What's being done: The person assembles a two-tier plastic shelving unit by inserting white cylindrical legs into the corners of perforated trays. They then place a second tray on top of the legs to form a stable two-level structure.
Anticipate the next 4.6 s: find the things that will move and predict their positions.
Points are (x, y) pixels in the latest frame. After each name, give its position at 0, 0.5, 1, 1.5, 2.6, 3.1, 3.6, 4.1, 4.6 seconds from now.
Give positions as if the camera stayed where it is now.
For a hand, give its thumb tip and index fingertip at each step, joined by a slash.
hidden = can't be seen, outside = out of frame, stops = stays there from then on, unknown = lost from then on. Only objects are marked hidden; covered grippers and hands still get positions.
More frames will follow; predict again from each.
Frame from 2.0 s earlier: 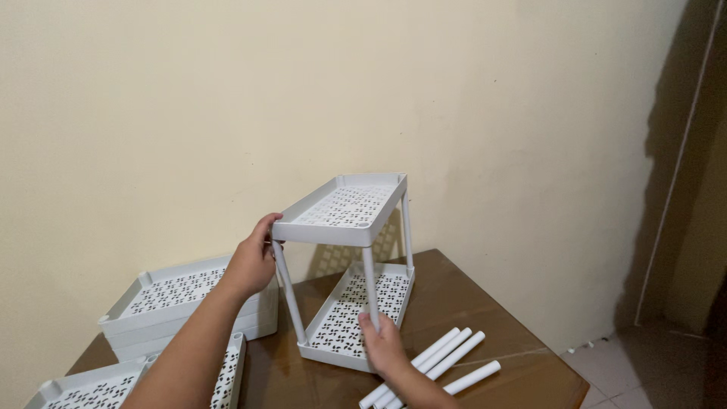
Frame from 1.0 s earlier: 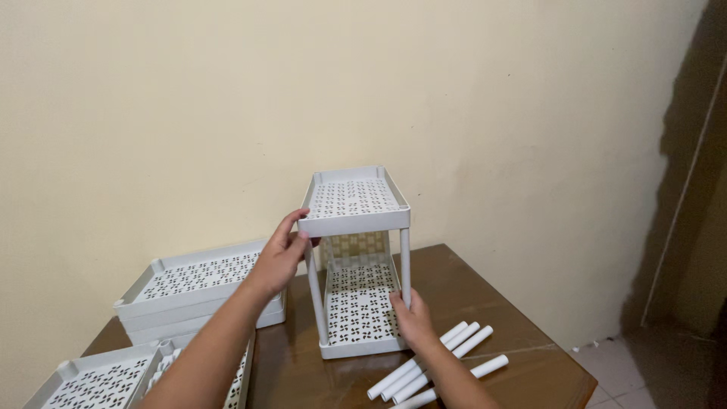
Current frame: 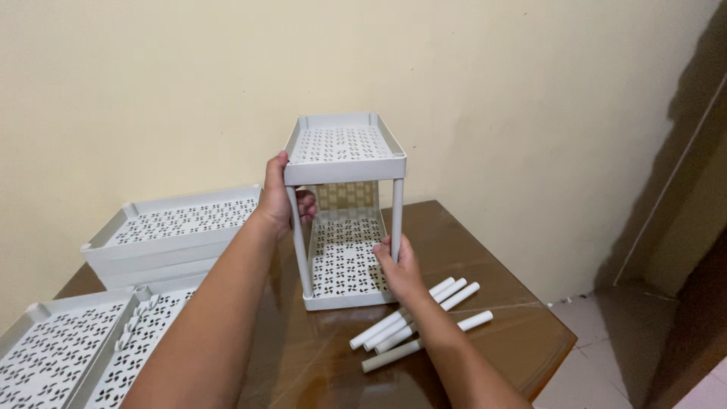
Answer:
white two-tier perforated plastic shelf: (346, 209) (345, 205) (343, 204) (337, 208) (326, 215) (320, 214) stops
left hand: (281, 151)/(314, 178) (280, 154)/(301, 181) (270, 153)/(298, 188) (267, 160)/(308, 193) (268, 148)/(254, 139) (287, 159)/(278, 168) (286, 162)/(270, 166) stops
right hand: (377, 247)/(383, 245) (376, 246)/(382, 247) (377, 246)/(383, 244) (376, 248)/(380, 239) (389, 155)/(388, 150) (325, 141)/(350, 157) (324, 158)/(352, 146) (325, 159)/(346, 162) (321, 154)/(336, 159)

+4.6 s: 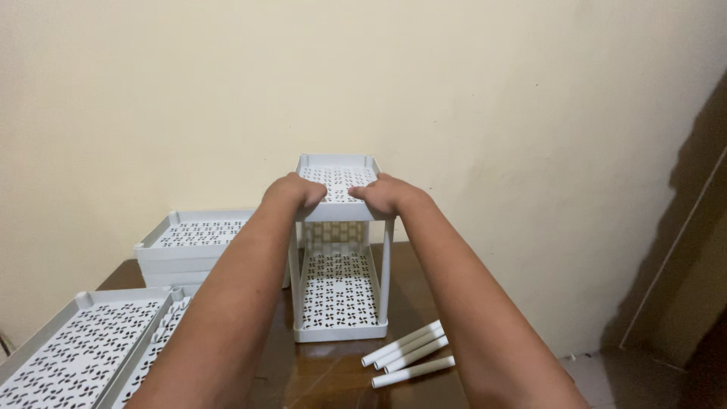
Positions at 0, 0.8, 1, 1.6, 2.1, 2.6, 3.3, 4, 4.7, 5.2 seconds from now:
white cylindrical plastic leg: (429, 367) (429, 367) (429, 367) (429, 367) (429, 367) (434, 372) (409, 347) (347, 317) (337, 293) (325, 267)
left hand: (318, 193)/(304, 196) (319, 190)/(304, 195) (318, 189)/(304, 194) (299, 201)/(297, 207) (318, 334)/(285, 302) (310, 336)/(297, 309) (311, 331)/(300, 313) (354, 362)/(349, 336) (344, 353)/(350, 337) (330, 328)/(326, 313)
right hand: (351, 189)/(361, 194) (350, 191)/(367, 200) (351, 192)/(366, 199) (388, 174)/(379, 174) (379, 381)/(388, 371) (377, 392)/(376, 379) (374, 345)/(366, 327) (333, 296)/(331, 280) (336, 306)/(339, 285) (324, 317)/(322, 307)

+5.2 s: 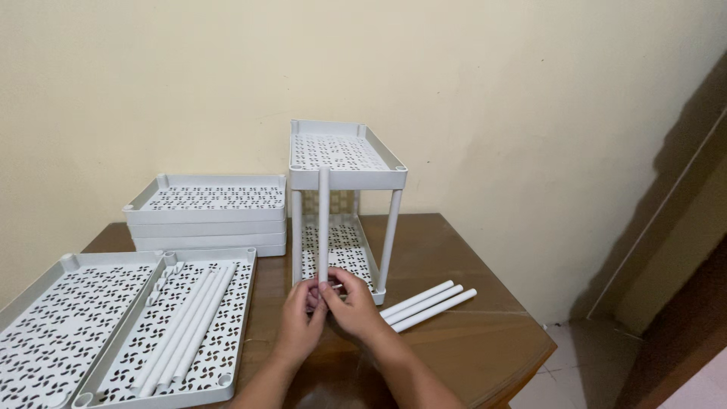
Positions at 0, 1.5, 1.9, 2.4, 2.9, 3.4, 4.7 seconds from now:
white cylindrical plastic leg: (324, 236) (311, 74) (305, 75) stops
left hand: (326, 297)/(321, 282) (301, 252)/(296, 240) (311, 103)/(297, 93) (313, 113)/(305, 110) (319, 92)/(305, 85) (310, 70)/(315, 91) (316, 89)/(315, 111)
right hand: (320, 285)/(317, 276) (299, 134)/(300, 127) (298, 138)/(294, 138) (300, 141)/(298, 146) (295, 172)/(298, 166) (293, 182)/(298, 169) (312, 207)/(311, 171)

